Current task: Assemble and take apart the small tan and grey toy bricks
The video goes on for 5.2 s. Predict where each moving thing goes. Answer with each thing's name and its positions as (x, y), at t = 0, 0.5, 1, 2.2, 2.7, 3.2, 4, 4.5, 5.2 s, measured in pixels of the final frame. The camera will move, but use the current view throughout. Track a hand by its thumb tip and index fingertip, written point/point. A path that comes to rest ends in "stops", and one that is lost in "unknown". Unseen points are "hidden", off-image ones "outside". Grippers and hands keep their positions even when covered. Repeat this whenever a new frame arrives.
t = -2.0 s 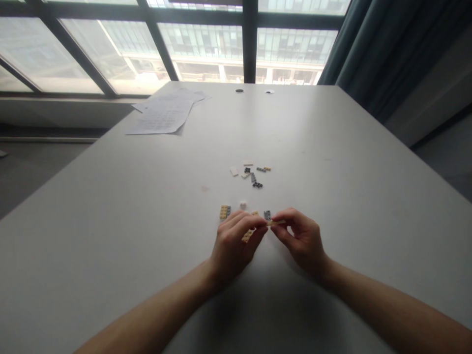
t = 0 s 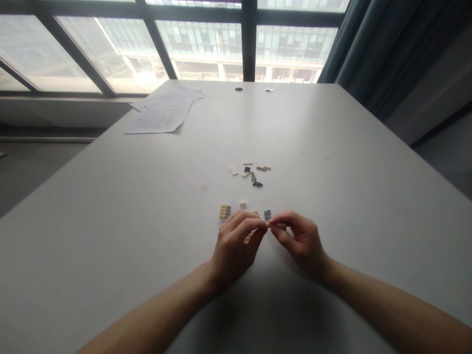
long narrow tan plate: (269, 225) (268, 224) (267, 222) (264, 235) (259, 242) (260, 239) (253, 239) stops
left hand: (263, 229)/(266, 230) (263, 228)/(264, 228) (260, 225)/(263, 224) (233, 206)/(235, 205) (245, 277)/(256, 258) (245, 278)/(255, 258) (245, 274)/(255, 257) (242, 272)/(255, 261) (240, 270)/(249, 264)
right hand: (274, 228)/(271, 226) (275, 227)/(272, 226) (275, 225)/(273, 223) (271, 235)/(263, 232) (266, 242)/(258, 242) (266, 241)/(258, 238) (261, 246)/(256, 248) stops

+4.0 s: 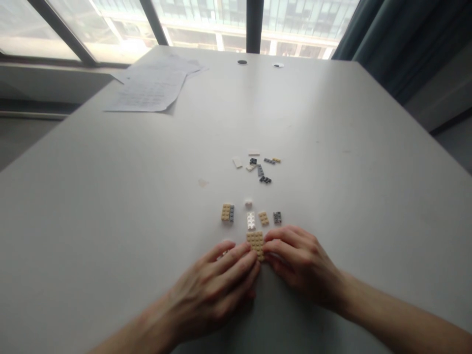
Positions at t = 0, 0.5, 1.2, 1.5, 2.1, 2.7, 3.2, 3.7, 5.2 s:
smooth white tile: (237, 162) (237, 162) (237, 162) (237, 162) (237, 162) (237, 162) (245, 160) (288, 235) (274, 243)
left hand: (252, 287)/(264, 268) (249, 285)/(263, 272) (246, 282)/(256, 276) (245, 278)/(255, 272) (242, 273)/(252, 270) (234, 178)/(233, 165) (250, 168)/(245, 156) (282, 241)/(295, 244) (248, 244)/(255, 243)
right hand: (270, 255)/(264, 257) (271, 256)/(264, 254) (271, 257)/(265, 254) (270, 256)/(265, 254) (275, 252)/(267, 249) (274, 248)/(270, 249) (292, 234)/(291, 230) (296, 240)/(297, 234) (282, 249)/(276, 229)

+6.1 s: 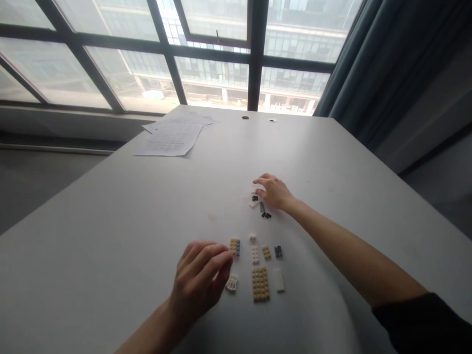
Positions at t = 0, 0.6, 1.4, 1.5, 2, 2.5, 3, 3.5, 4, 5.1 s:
smooth white tile: (260, 207) (264, 225) (296, 283) (295, 283) (291, 272) (288, 277) stops
white studded plate: (254, 205) (254, 205) (254, 205) (254, 205) (254, 205) (254, 205) (254, 205) (254, 205) (261, 209) (235, 224)
left hand: (225, 262)/(232, 261) (244, 269)/(246, 253) (293, 292)/(289, 291) (290, 287)/(288, 288) (277, 300)/(283, 291) (285, 317)/(287, 290) (282, 314)/(288, 292) (254, 205)/(248, 201) (261, 212)/(259, 212) (236, 222)/(238, 219)
right hand: (256, 191)/(253, 188) (265, 226)/(269, 224) (304, 286)/(305, 284) (298, 291)/(300, 280) (296, 278)/(291, 269) (292, 287)/(283, 270) (287, 287)/(279, 264) (292, 272)/(286, 264) (299, 264)/(294, 256) (296, 238)/(293, 236)

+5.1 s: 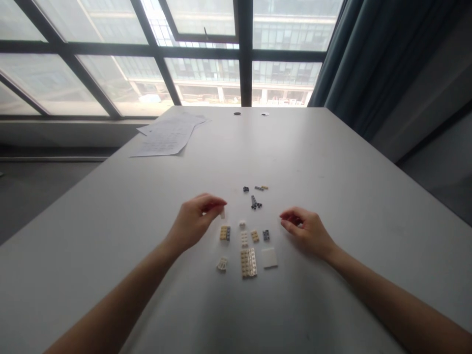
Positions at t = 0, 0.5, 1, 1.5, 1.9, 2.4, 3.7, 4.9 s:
white studded plate: (223, 211) (236, 205) (235, 207) (233, 209) (224, 201) (212, 250) (212, 247) (210, 247)
left hand: (224, 209)/(226, 208) (234, 200)/(236, 200) (231, 212)/(236, 207) (234, 213)/(234, 204) (226, 206)/(226, 199) (210, 256)/(214, 241) stops
right hand: (283, 222)/(280, 221) (259, 207)/(251, 205) (268, 204)/(262, 199) (278, 203)/(273, 200) (290, 230)/(284, 226) (289, 233)/(284, 230) (278, 234)/(274, 232) (269, 238)/(265, 240)

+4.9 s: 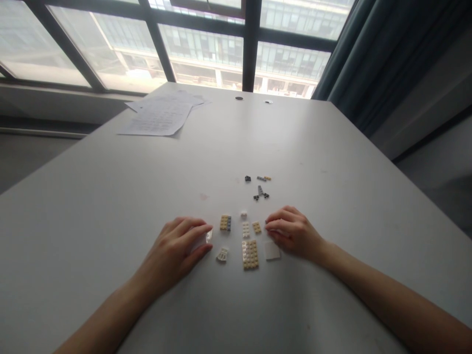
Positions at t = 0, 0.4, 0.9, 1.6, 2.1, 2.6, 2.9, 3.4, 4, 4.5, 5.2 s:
right hand: (271, 230)/(267, 231) (270, 226)/(264, 219) (270, 225)/(262, 218) (279, 228)/(274, 217) (277, 227)/(273, 222) (275, 227)/(270, 219) (276, 225)/(271, 216) (281, 218)/(276, 214) (282, 216)/(279, 214) (287, 211)/(284, 210) (287, 207)/(285, 205)

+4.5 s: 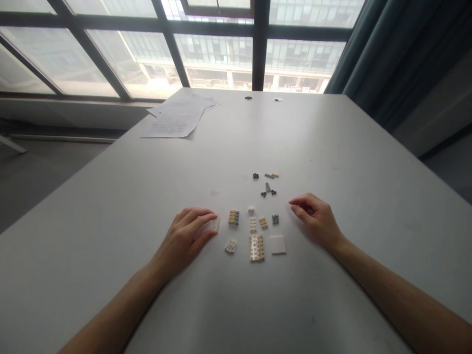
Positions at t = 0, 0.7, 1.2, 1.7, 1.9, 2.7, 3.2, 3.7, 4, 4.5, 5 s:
white studded plate: (216, 224) (216, 225) (215, 225) (213, 221) (245, 227) (305, 233) stops
long grey plate: (268, 187) (268, 187) (267, 186) (277, 189) (305, 212) (309, 233) stops
short grey plate: (269, 176) (269, 176) (269, 176) (269, 176) (269, 176) (269, 176) (269, 176) (270, 174) (287, 185) (325, 218) (313, 227)
left hand: (213, 231)/(217, 218) (216, 232)/(217, 219) (215, 232)/(217, 219) (213, 231)/(214, 218) (245, 233)/(247, 219) (305, 241)/(304, 231) (285, 206)/(284, 194) (267, 173)/(267, 177) (285, 184)/(283, 187) (323, 223)/(318, 222) (305, 263)/(311, 257)
right hand: (293, 207)/(290, 206) (294, 203)/(291, 201) (268, 192)/(265, 183) (280, 197)/(278, 189) (305, 220)/(302, 211) (309, 242)/(307, 229) (314, 231)/(310, 220) (315, 226)/(311, 221) (321, 221)/(317, 213) (329, 225)/(324, 216) (321, 233)/(313, 227)

